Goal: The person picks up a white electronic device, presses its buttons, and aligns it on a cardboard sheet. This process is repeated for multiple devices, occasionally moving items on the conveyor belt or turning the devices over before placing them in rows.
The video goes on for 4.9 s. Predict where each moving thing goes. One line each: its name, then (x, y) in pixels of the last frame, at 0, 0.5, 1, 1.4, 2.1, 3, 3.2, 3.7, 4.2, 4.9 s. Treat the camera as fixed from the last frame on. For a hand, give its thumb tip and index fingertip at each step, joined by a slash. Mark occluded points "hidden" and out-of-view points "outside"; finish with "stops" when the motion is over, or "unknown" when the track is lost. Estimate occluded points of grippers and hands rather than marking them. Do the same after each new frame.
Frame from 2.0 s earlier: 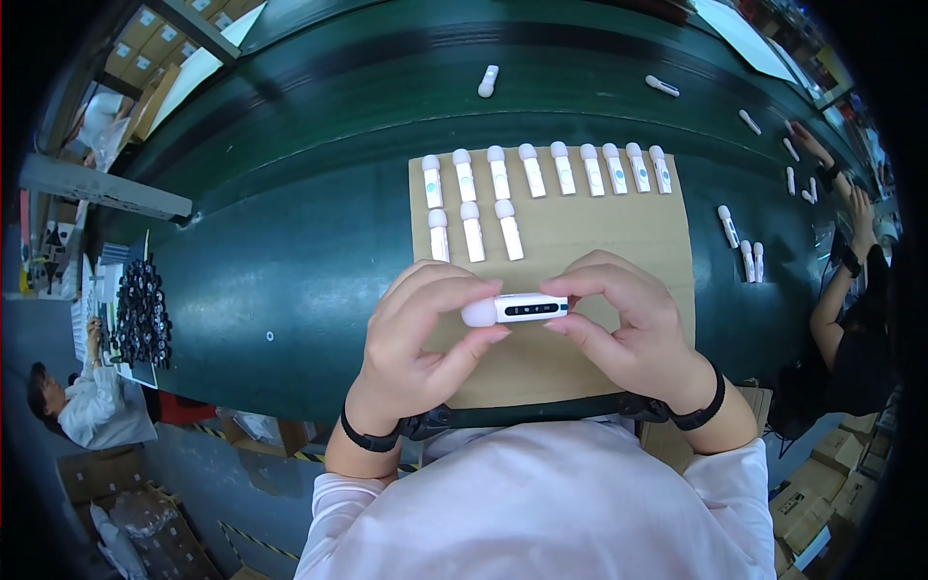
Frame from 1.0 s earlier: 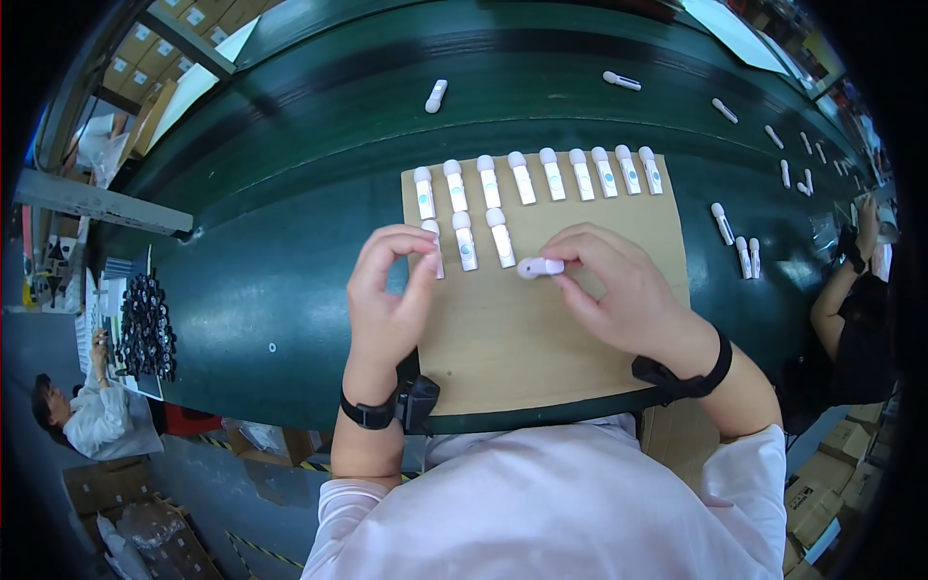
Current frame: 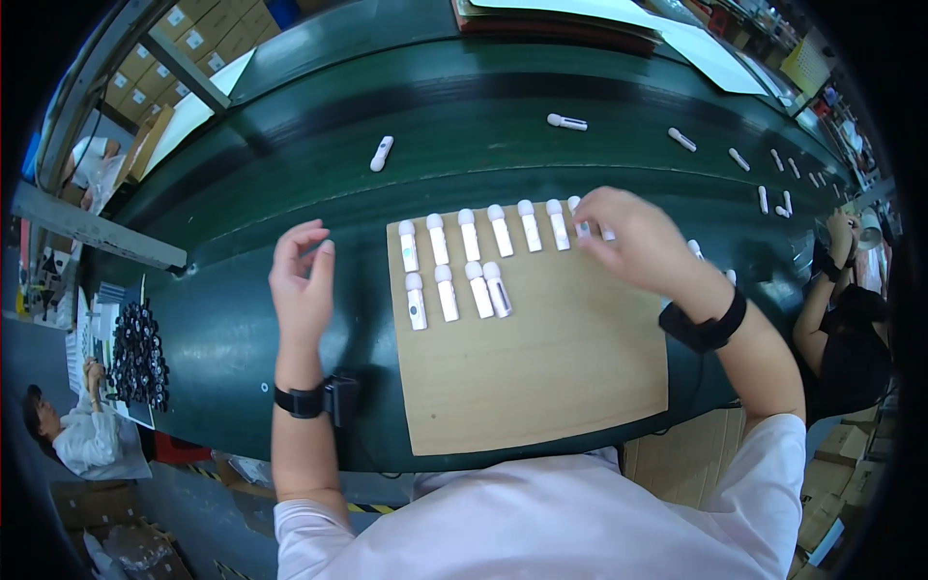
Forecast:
white wand device: (381, 154) (381, 154) (339, 160) (310, 162) (474, 388) (483, 383) (451, 363) (476, 359) stops
white wand device: (567, 122) (567, 122) (525, 119) (539, 112) (542, 384) (537, 356) (537, 323) (517, 299) (511, 274) (511, 274)
left hand: (324, 247)/(320, 233) (344, 173)/(336, 162) (341, 174)/(328, 170) (300, 164)/(305, 159) (526, 411)/(521, 364) (520, 389)/(515, 365) (487, 362)/(483, 347) (472, 352)/(496, 318) (467, 354)/(493, 318) unknown
right hand: (588, 242)/(584, 224) (631, 138)/(629, 125) (550, 133)/(546, 122) (588, 135)/(571, 116) (549, 395)/(545, 367) (557, 377)/(563, 337) (567, 340)/(562, 313) (559, 332)/(545, 315) (537, 322)/(510, 295) (531, 312)/(516, 284)

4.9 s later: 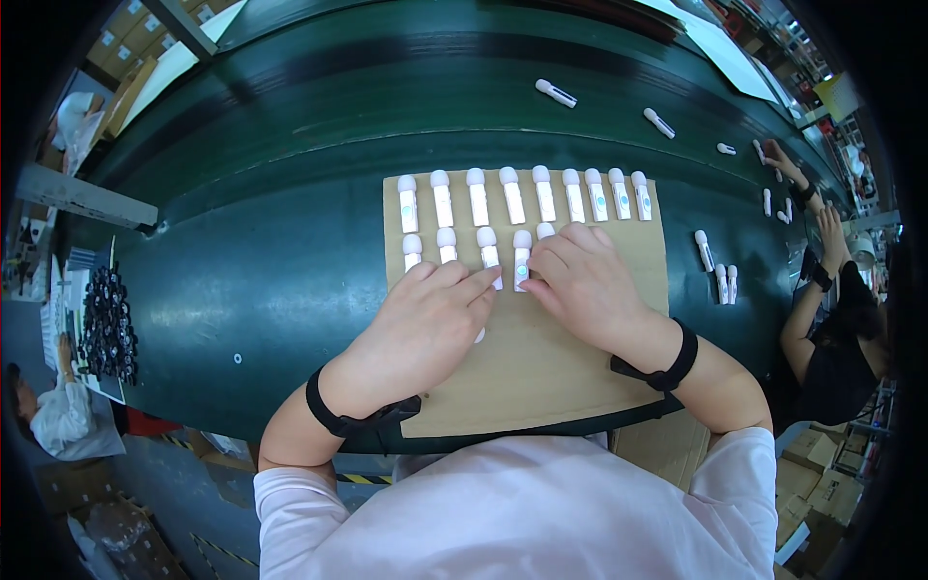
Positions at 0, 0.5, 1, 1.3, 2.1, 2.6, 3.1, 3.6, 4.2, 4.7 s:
white wand device: (481, 336) (478, 336) (478, 334) (476, 338) (536, 361) (529, 362) (543, 345) (587, 273) (583, 256) (583, 256)
white wand device: (658, 122) (658, 122) (658, 122) (658, 122) (658, 122) (658, 122) (658, 122) (658, 122) (658, 122) (496, 98)
right hand: (538, 287)/(526, 255) (533, 303)/(516, 273) (533, 295)/(520, 255) (545, 304)/(532, 267) (540, 387)/(531, 348) (545, 370)/(549, 328) (563, 359)/(572, 336) (599, 302)/(599, 290) (619, 240)/(613, 214) (521, 115)/(505, 103)

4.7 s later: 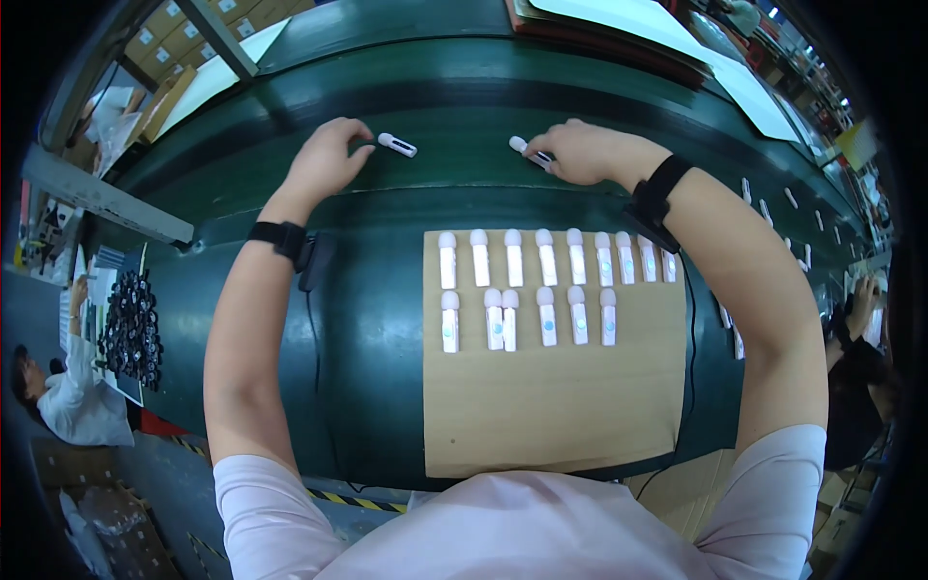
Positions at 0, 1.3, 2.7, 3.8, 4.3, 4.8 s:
white wand device: (396, 145) (350, 224) (573, 406) (610, 391) (664, 314) (648, 305)
white wand device: (532, 154) (488, 173) (663, 390) (629, 310) stops
left hand: (361, 146)/(360, 139) (361, 227)/(352, 196) (568, 418)/(571, 386) (604, 374)/(621, 379) (584, 394)/(594, 361) (439, 339)/(453, 320)
right hand: (554, 169)/(539, 155) (490, 176)/(495, 166) (656, 393)/(663, 370) (636, 367)/(634, 348) (668, 333)/(670, 319) (656, 333)/(656, 322)

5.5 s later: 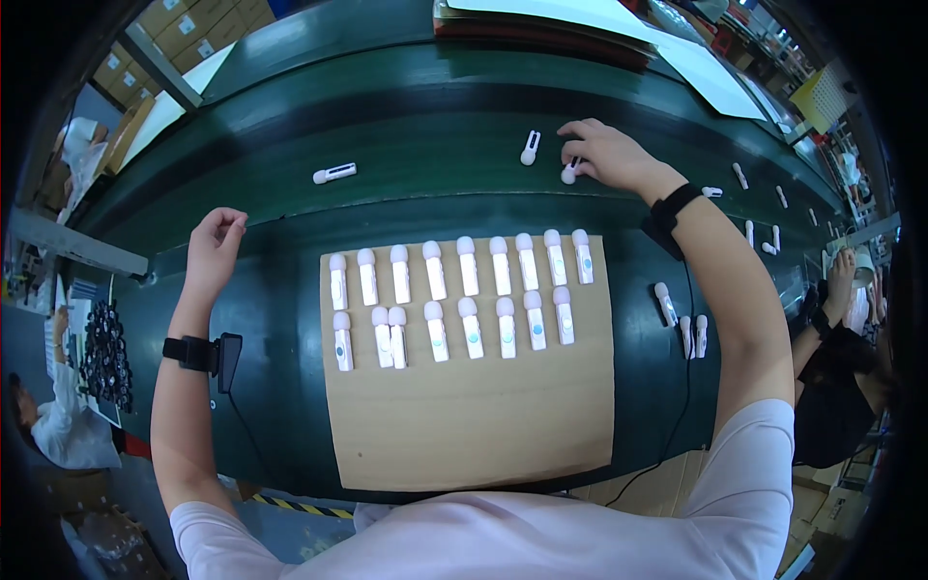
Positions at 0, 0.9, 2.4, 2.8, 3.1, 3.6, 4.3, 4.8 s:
white wand device: (335, 173) (299, 181) (472, 480) (466, 474) (464, 479) (462, 476) (601, 371) (588, 323)
white wand device: (531, 148) (629, 170) (690, 264) stops
white wand device: (571, 168) (629, 189) (686, 285) stops
left hand: (239, 220)/(242, 217) (290, 190)/(287, 180) (458, 497)/(452, 473) (459, 486)/(452, 463) (456, 484)/(454, 465) (458, 481)/(452, 464) (415, 476)/(419, 449) (406, 468)/(416, 441)
right hand: (581, 164)/(573, 154) (633, 196)/(627, 183) (485, 493)/(484, 468) (483, 481)/(480, 462) (482, 480)/(476, 464) (479, 482)/(477, 468) (606, 384)/(611, 366) (596, 353)/(594, 342)

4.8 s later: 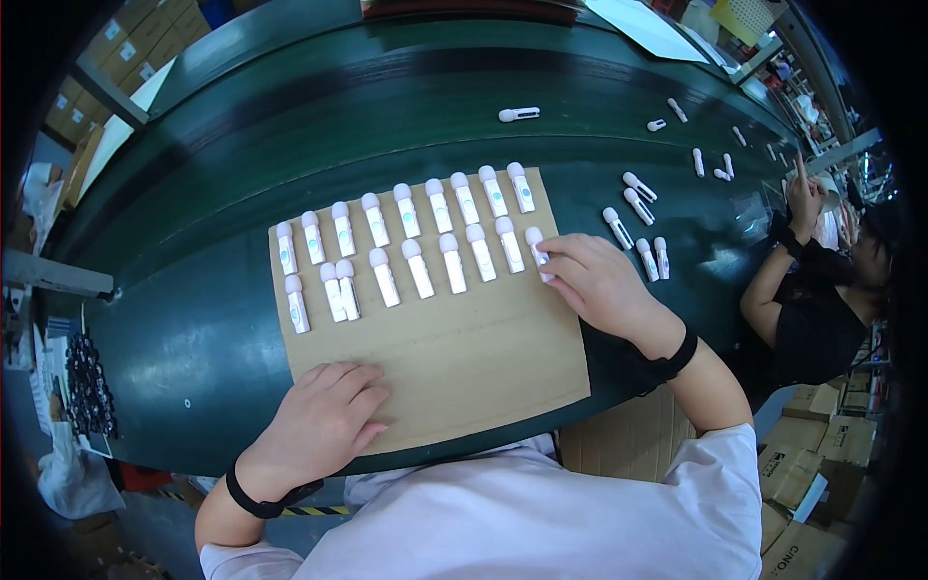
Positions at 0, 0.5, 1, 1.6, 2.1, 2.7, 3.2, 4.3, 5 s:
white wand device: (519, 113) (519, 113) (484, 112) (531, 306) (392, 438) (399, 442) (402, 442) (427, 436) (298, 375)
left hand: (378, 430)/(382, 399) (382, 426)/(386, 392) (382, 421)/(385, 387) (380, 426)/(379, 386) (424, 428)/(417, 396) (433, 447)/(414, 410) (431, 435)/(418, 410) (427, 425)/(427, 410) (301, 387)/(300, 373)
right hand: (555, 286)/(550, 273) (556, 184)/(551, 165) (490, 120)/(487, 108) (570, 307)/(569, 287) (451, 420)/(452, 389) (450, 424)/(442, 404) (449, 428)/(436, 401) (451, 443)/(441, 416) (508, 401)/(494, 388)

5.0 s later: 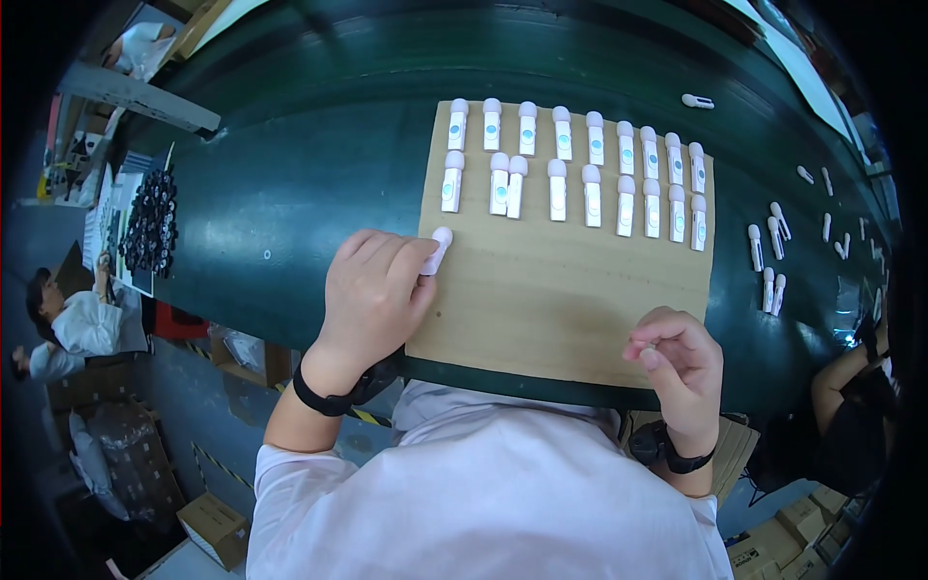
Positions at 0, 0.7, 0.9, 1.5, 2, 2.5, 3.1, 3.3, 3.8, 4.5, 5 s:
white wand device: (697, 101) (697, 101) (697, 101) (697, 101) (627, 74) (709, 126) (566, 326) (571, 325) (569, 345) (572, 345) (583, 345)
left hand: (421, 268)/(431, 252) (434, 277)/(441, 248) (433, 275)/(438, 242) (415, 102)/(420, 75) (354, 205)/(358, 181) (418, 270)/(415, 249) (522, 339)/(533, 303) (529, 332)/(540, 299) (549, 360)/(556, 320) (554, 356)/(557, 324) (561, 350)/(566, 314)
right hand: (640, 356)/(635, 337) (644, 349)/(640, 341) (664, 341)/(660, 336) (733, 159)/(734, 158) (633, 83)/(628, 71) (699, 162)/(703, 146) (561, 342)/(575, 310) (560, 350)/(567, 312) (562, 350)/(575, 320) (567, 354)/(583, 324) (578, 360)/(596, 326)

